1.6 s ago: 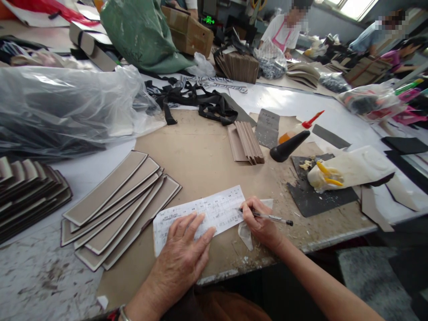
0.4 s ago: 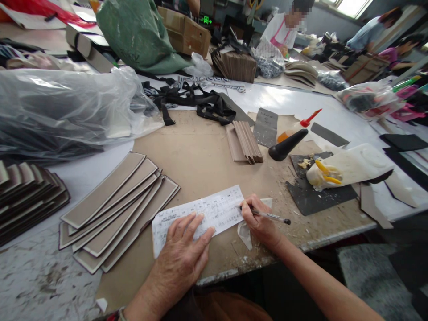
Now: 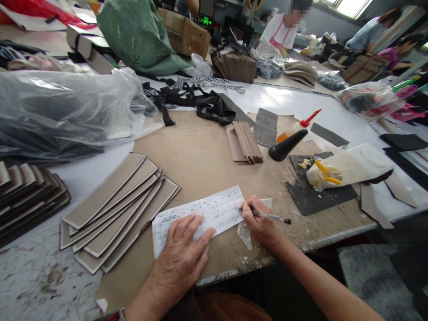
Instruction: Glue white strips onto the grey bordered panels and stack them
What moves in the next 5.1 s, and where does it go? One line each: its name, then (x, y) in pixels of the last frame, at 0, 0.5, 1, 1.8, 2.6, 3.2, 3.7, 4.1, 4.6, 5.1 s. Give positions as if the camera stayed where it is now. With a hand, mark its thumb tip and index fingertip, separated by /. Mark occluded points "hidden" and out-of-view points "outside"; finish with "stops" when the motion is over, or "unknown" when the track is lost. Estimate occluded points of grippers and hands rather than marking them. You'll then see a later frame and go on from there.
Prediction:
ballpoint pen: (265, 215) (267, 217) (264, 216) (266, 214) (278, 206) (263, 213) (267, 211) (268, 209) (281, 209) (269, 216)
left hand: (205, 243)/(214, 231) (206, 243)/(214, 231) (206, 244)/(214, 232) (205, 244)/(214, 232) (205, 245)/(214, 234) (205, 245)/(214, 233) (204, 245)/(214, 233) (201, 243)/(213, 231) (198, 240)/(206, 227) (198, 241)/(207, 229)
right hand: (247, 206)/(245, 213) (246, 207)/(244, 213) (245, 206)/(244, 214) (246, 206)/(244, 214) (257, 199)/(256, 209) (244, 205)/(244, 213) (248, 204)/(247, 211) (249, 202)/(248, 210) (260, 201)/(258, 206) (250, 207)/(248, 213)

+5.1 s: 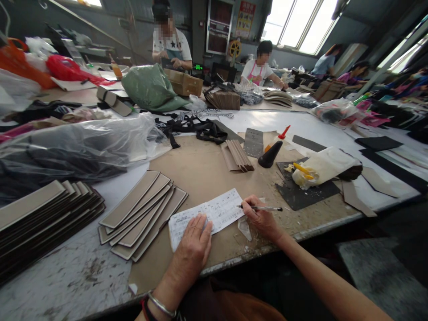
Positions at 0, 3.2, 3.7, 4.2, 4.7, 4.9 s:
white paper slip: (207, 217) hidden outside stops
ballpoint pen: (260, 208) hidden outside outside stops
small bunch of grey bordered panels: (142, 215) (142, 215) (142, 215) (142, 215) (151, 215) (153, 211)
right hand: (244, 202)/(244, 209) (153, 149)/(128, 153) (155, 161)/(148, 168) (186, 193)/(186, 196) (173, 196)/(181, 193) (177, 194)/(183, 193)

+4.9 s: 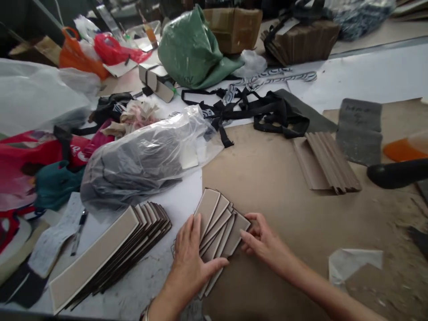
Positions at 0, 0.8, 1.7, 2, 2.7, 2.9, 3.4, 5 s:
small bunch of grey bordered panels: (213, 237) (215, 239) (224, 239) (215, 242) (181, 219) (161, 214) (146, 241) (158, 240)
left hand: (217, 256)/(198, 218) (227, 273)/(210, 230) (234, 296)/(213, 237) (228, 286)/(206, 234) (176, 245)/(176, 229) (158, 236)/(160, 219) (141, 257)/(131, 235) unknown
right hand: (241, 231)/(243, 220) (229, 228)/(229, 222) (232, 215)/(236, 199) (230, 235)/(226, 236) (206, 233)/(206, 232) (226, 247)/(223, 246) (258, 260)/(255, 263) unknown

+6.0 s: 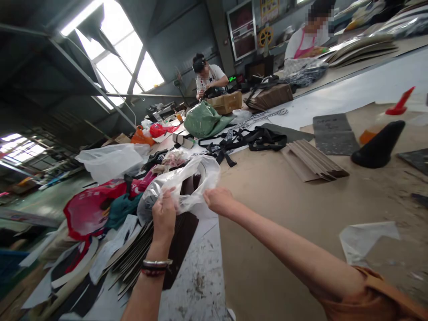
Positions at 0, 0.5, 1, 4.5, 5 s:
bundle of dark-backed white strips: (191, 185) (191, 185) (191, 185) hidden (204, 172)
left hand: (168, 190)/(177, 193) (175, 197)/(185, 201) (167, 196)/(180, 203) (170, 207)/(178, 200) (182, 192)/(188, 192)
right hand: (204, 193)/(206, 195) (202, 177)/(203, 179) (201, 172)/(199, 174) unknown

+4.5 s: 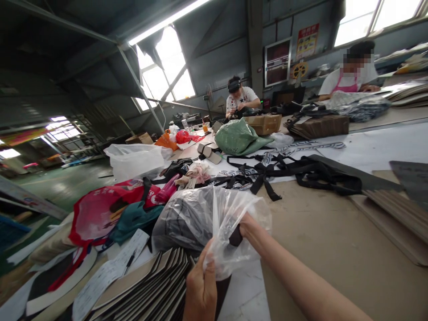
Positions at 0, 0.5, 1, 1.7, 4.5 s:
clear plastic bag of dark pieces: (204, 225) (209, 221) (217, 227) (216, 223) (238, 204)
bundle of dark-backed white strips: hidden (270, 216) (350, 204) (321, 198) (321, 184)
left hand: (210, 254)/(214, 239) (232, 237)/(231, 231) (239, 241)/(235, 235) (237, 243)/(234, 238) (209, 173)/(209, 178)

